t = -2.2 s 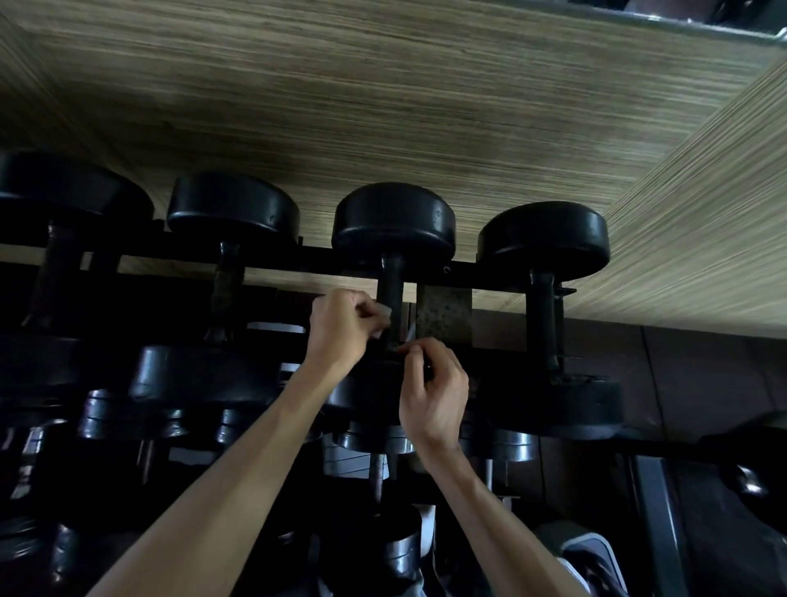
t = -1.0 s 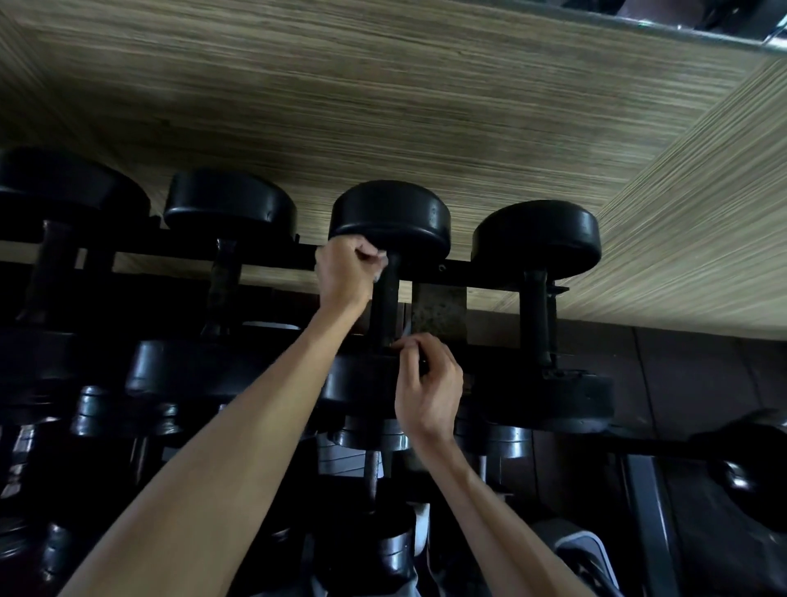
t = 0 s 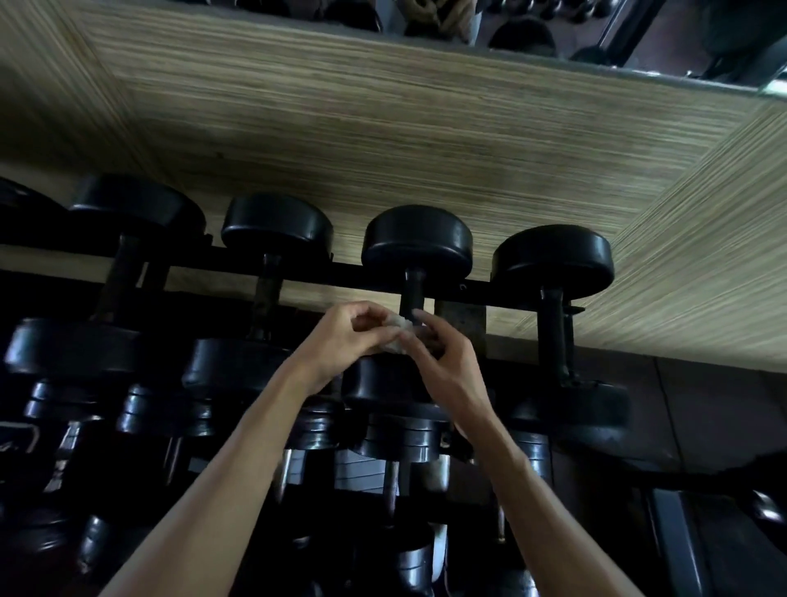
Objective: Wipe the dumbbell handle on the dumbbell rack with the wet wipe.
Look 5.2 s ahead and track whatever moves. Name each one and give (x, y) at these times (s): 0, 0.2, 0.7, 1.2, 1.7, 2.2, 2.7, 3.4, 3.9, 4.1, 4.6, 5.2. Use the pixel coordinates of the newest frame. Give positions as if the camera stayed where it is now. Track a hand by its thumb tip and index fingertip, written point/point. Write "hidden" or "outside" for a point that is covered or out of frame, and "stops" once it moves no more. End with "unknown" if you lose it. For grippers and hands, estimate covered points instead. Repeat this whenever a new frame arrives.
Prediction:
white wet wipe: (401, 330) (356, 335) (244, 342) (297, 288) (291, 280) (287, 277) (286, 279) (272, 275) (286, 278) (281, 291) (284, 314) (285, 320)
left hand: (399, 333)/(399, 321) (347, 330)/(346, 307) (242, 326)/(237, 292) (213, 299)/(224, 298) (216, 300)/(227, 298) (215, 301)/(227, 301) (215, 302)/(228, 302) (213, 300)/(228, 302) (216, 302)/(232, 306) stops
right hand: (403, 333)/(408, 317) (361, 333)/(366, 326) (241, 334)/(239, 335) (306, 296)/(296, 293) (284, 271)/(284, 277) (282, 269)/(271, 278) (289, 268)/(282, 276) (278, 280)/(267, 284) (286, 271)/(278, 287) (289, 289)/(279, 290) (290, 309)/(280, 306) (295, 322)/(281, 320)

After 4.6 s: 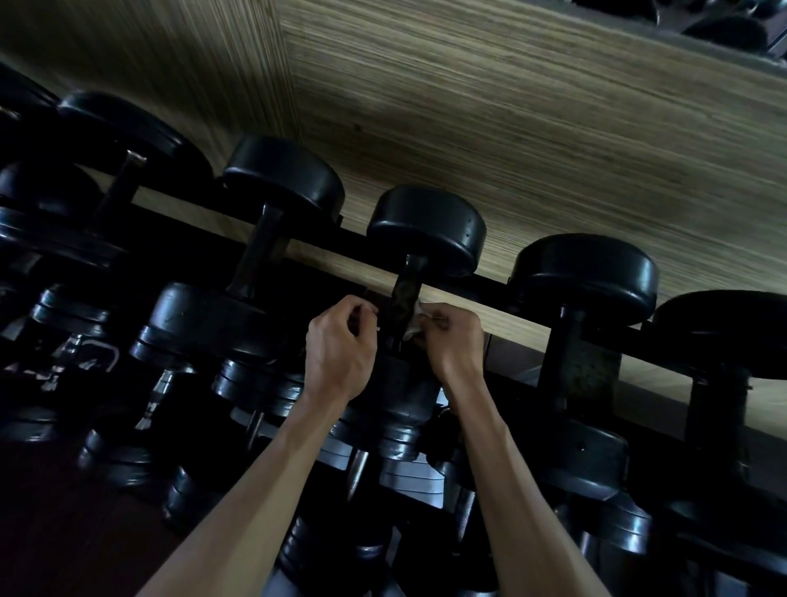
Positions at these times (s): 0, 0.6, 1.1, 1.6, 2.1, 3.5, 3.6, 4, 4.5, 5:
white wet wipe: (416, 324) (417, 331) (417, 332) (417, 322) (377, 269) (395, 269) (395, 270) (387, 286) (382, 302) (379, 319)
left hand: (365, 305)/(379, 314) (367, 306)/(378, 314) (366, 306)/(377, 312) (399, 302)/(406, 305) (381, 265)/(381, 270) (399, 266)/(398, 288) (399, 268)/(402, 287) (390, 290)/(399, 296) (384, 294)/(379, 311) (381, 309)/(377, 324)
right hand: (423, 320)/(412, 313) (428, 335)/(413, 330) (420, 330)/(411, 332) (432, 317)/(424, 305) (413, 338)/(397, 330) (423, 348)/(400, 356) stops

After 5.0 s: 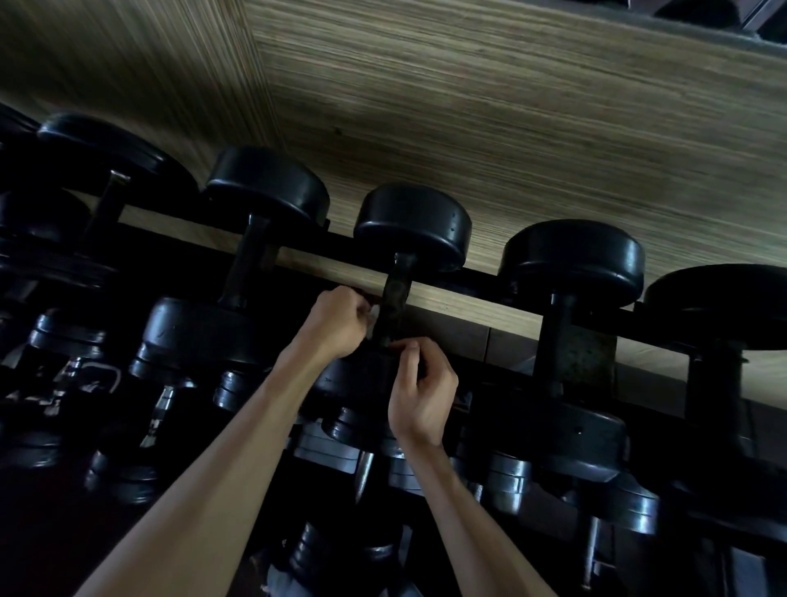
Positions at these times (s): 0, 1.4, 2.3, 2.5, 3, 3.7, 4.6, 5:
white wet wipe: (371, 319) (381, 276) (394, 311) (409, 309) (395, 280) (393, 292) (384, 336) (381, 335)
left hand: (372, 309)/(370, 324) (381, 274)/(381, 290) (381, 308)/(393, 299) (381, 307)/(387, 300) (345, 328)/(363, 327) (342, 332)/(365, 335) (342, 335)/(363, 346) (340, 342)/(357, 343)
right hand: (417, 345)/(395, 353) (417, 345)/(394, 353) (402, 318)/(402, 304) (409, 312)/(415, 308) (400, 287)/(395, 279) (397, 295)/(390, 290) (385, 338)/(377, 334) (384, 339)/(380, 336)

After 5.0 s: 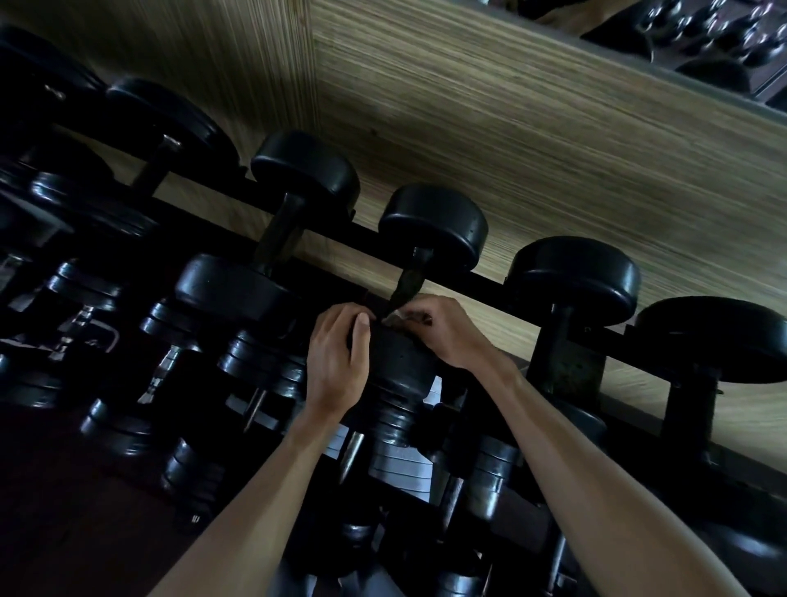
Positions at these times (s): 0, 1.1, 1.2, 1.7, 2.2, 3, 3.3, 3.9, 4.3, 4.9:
white wet wipe: (393, 318) (419, 267) (416, 274) (414, 264) (416, 253) (330, 324) (189, 331) (234, 307) (283, 264) (286, 230)
left hand: (358, 315)/(371, 320) (360, 319)/(373, 318) (360, 317)/(372, 318) (359, 317)/(371, 318) (359, 316)/(371, 317) (315, 314)/(320, 316) (175, 318)/(187, 317) (214, 297)/(214, 278) (264, 262)/(257, 218) (218, 246)/(232, 250)
right hand: (396, 321)/(392, 319) (421, 265)/(416, 268) (418, 277)/(416, 279) (420, 269)/(415, 269) (424, 266)/(419, 263) (341, 322)/(332, 310) (192, 329)/(199, 314) (247, 310)/(251, 302) (284, 252)/(272, 260) (277, 223)/(283, 220)

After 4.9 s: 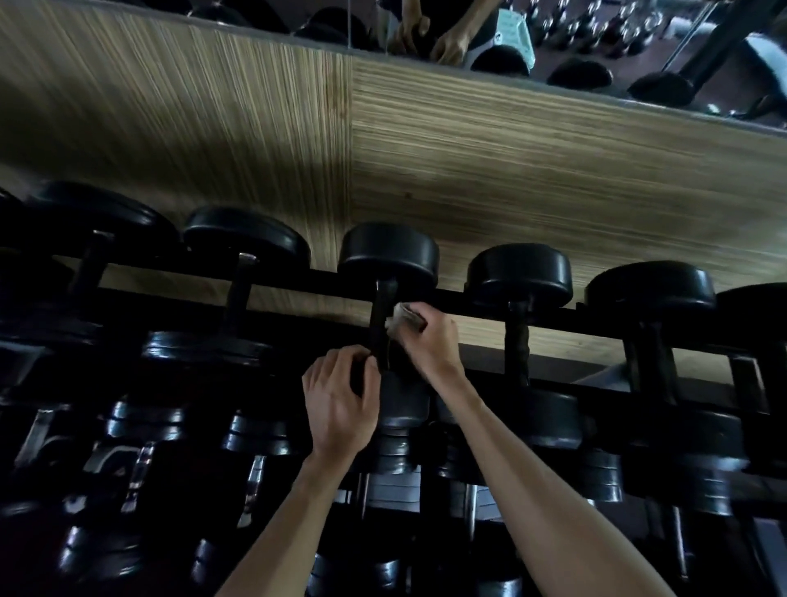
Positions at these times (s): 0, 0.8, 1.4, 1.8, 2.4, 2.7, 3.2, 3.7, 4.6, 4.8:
white wet wipe: (403, 320) (406, 302) (402, 295) (400, 317) (394, 290) (390, 358) (401, 357) (391, 313) (366, 285) (378, 291)
left hand: (368, 359)/(369, 356) (367, 359)/(369, 357) (368, 360)/(369, 360) (366, 361)/(369, 362) (366, 360)/(369, 363) (366, 360)/(368, 364) (365, 360)/(369, 365) (367, 359)/(370, 363) (367, 283)/(365, 282) (377, 300)/(378, 291)
right hand: (394, 316)/(395, 310) (408, 300)/(403, 300) (406, 293)/(400, 288) (406, 312)/(401, 312) (398, 293)/(394, 285) (403, 360)/(388, 356) (405, 355)/(394, 353) (400, 318)/(389, 314) (413, 345)/(399, 347) (413, 349)/(398, 351)

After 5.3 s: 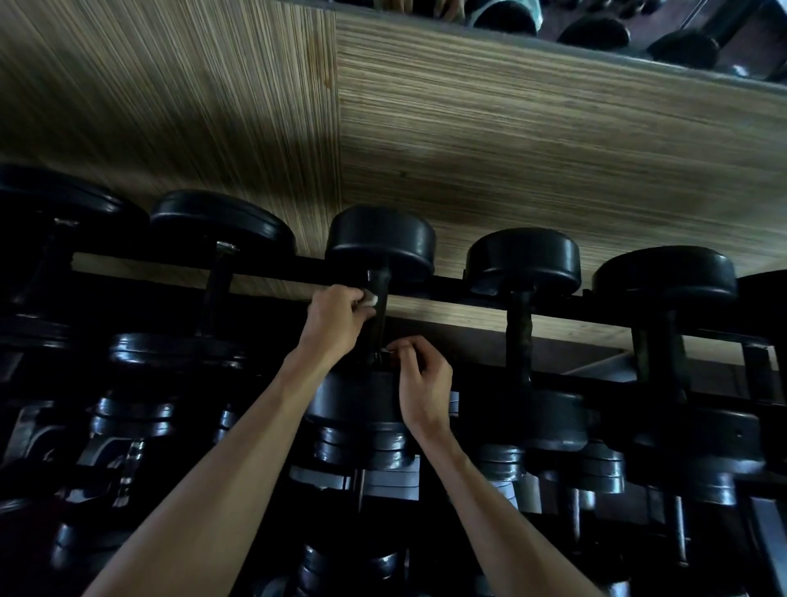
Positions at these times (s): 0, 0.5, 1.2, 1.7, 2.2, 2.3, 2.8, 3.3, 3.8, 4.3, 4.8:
white wet wipe: (366, 299) (356, 299) (350, 326) (363, 307) (367, 312) (372, 271) (376, 329) (368, 352) (381, 360) (380, 302) (376, 299)
left hand: (373, 306)/(369, 300) (359, 298)/(365, 311) (346, 321)/(355, 330) (361, 310)/(364, 310) (367, 312)/(371, 311) (371, 280)/(375, 276) (372, 340)/(379, 337) (361, 359)/(368, 351) (381, 361)/(386, 361) (377, 316)/(381, 314) (376, 314)/(378, 306)
right hand: (406, 347)/(387, 350) (407, 349)/(389, 352) (408, 352)/(389, 354) (408, 349)/(389, 353) (409, 349)/(390, 353) (409, 351)/(390, 353) (413, 352)/(394, 356) (413, 353)/(392, 358) (413, 363)/(391, 367) (414, 364)/(392, 367) (412, 360)/(390, 361)

